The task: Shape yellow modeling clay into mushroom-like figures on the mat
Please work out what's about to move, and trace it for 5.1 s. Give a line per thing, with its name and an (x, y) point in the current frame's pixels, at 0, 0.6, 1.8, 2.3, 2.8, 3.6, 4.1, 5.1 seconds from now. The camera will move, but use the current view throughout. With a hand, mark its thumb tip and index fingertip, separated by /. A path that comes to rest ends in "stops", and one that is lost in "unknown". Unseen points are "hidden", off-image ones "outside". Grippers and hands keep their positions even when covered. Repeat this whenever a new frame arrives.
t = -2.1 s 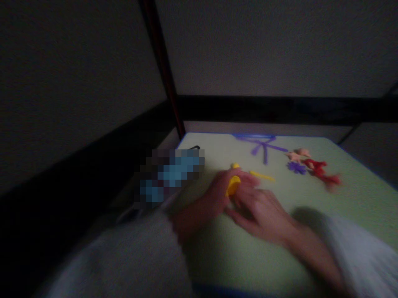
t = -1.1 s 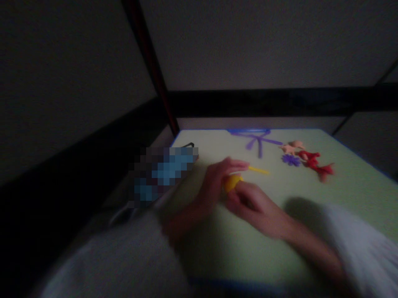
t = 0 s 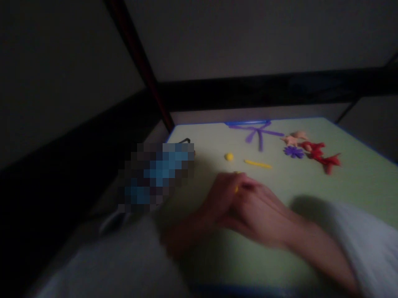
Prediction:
yellow clay mushroom cap: (237, 190) hidden (234, 185) (231, 184) (227, 182) (223, 176) (220, 173) (234, 187)
left hand: (249, 176)/(261, 190) (241, 170)/(259, 182) (239, 160)/(256, 172) (239, 169)/(258, 183) unknown
right hand: (219, 219)/(230, 218) (234, 177)/(243, 214) (222, 204)/(238, 211) (232, 180)/(234, 210) (222, 203)/(231, 199) (242, 169)/(236, 200) (239, 188)/(247, 205) (222, 206)/(236, 210)

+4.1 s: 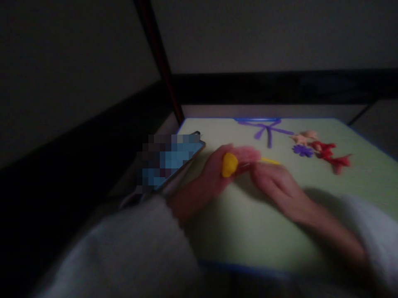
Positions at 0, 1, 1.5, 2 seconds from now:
yellow clay mushroom cap: (229, 165) (242, 178) (238, 174) (234, 170)
left hand: (235, 147)/(254, 152) (253, 158)/(268, 167) (251, 159)/(268, 170) (240, 152)/(256, 155)
right hand: (250, 177)/(255, 195) (231, 194)/(242, 201) (249, 161)/(244, 191) (243, 200)/(248, 196)

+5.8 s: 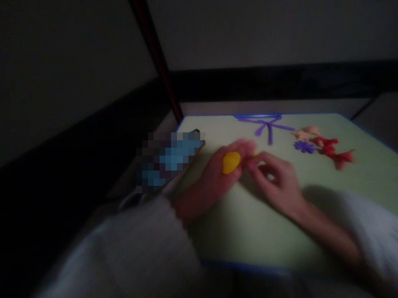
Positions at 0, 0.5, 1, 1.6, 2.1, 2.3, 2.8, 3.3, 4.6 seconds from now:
yellow clay mushroom cap: (231, 162) (228, 162) (234, 166) (244, 172) (255, 156) (256, 157) (256, 159) (256, 160) (254, 155)
right hand: (249, 168)/(247, 173) (243, 171)/(245, 176) (241, 168)/(237, 167) (248, 167)/(245, 157) (263, 152)/(260, 138) (263, 152)/(259, 141) (258, 167)/(251, 154) (267, 167)/(259, 151) unknown

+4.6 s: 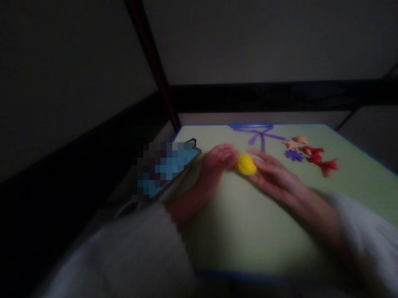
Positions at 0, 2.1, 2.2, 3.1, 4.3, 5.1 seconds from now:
yellow clay mushroom cap: (246, 164) (238, 159) (240, 160) (248, 158) (249, 162) (245, 164)
thin yellow clay stem: hidden (250, 167) (251, 167) (252, 170) (253, 176) (250, 179)

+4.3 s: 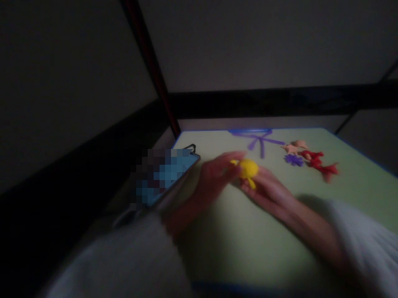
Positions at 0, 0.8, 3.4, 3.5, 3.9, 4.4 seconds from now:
yellow clay mushroom cap: (248, 169) (244, 171) (254, 157) (260, 153) (293, 162) (309, 166)
thin yellow clay stem: (252, 183) (249, 186) (254, 172) (261, 169) hidden hidden
left hand: (242, 168)/(245, 157) (243, 169)/(247, 160) (223, 157)/(230, 155) (223, 157)/(231, 156) (227, 157)/(233, 158) (228, 161)/(234, 162)
right hand: (245, 190)/(244, 177) (241, 178)/(241, 181) (252, 166)/(253, 166) (257, 162)/(259, 163) (293, 167)/(295, 168) (310, 171)/(313, 172)

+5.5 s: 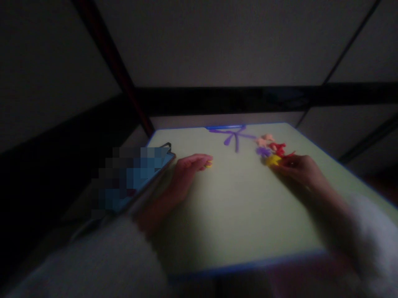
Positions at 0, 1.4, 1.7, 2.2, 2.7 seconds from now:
small yellow clay piece: (210, 159) (210, 159) (208, 159) (211, 162) (218, 162)
right hand: (277, 167)/(280, 171) (223, 167)/(219, 163) (216, 170)/(208, 156) (215, 169)/(207, 164) (216, 166)/(217, 162)

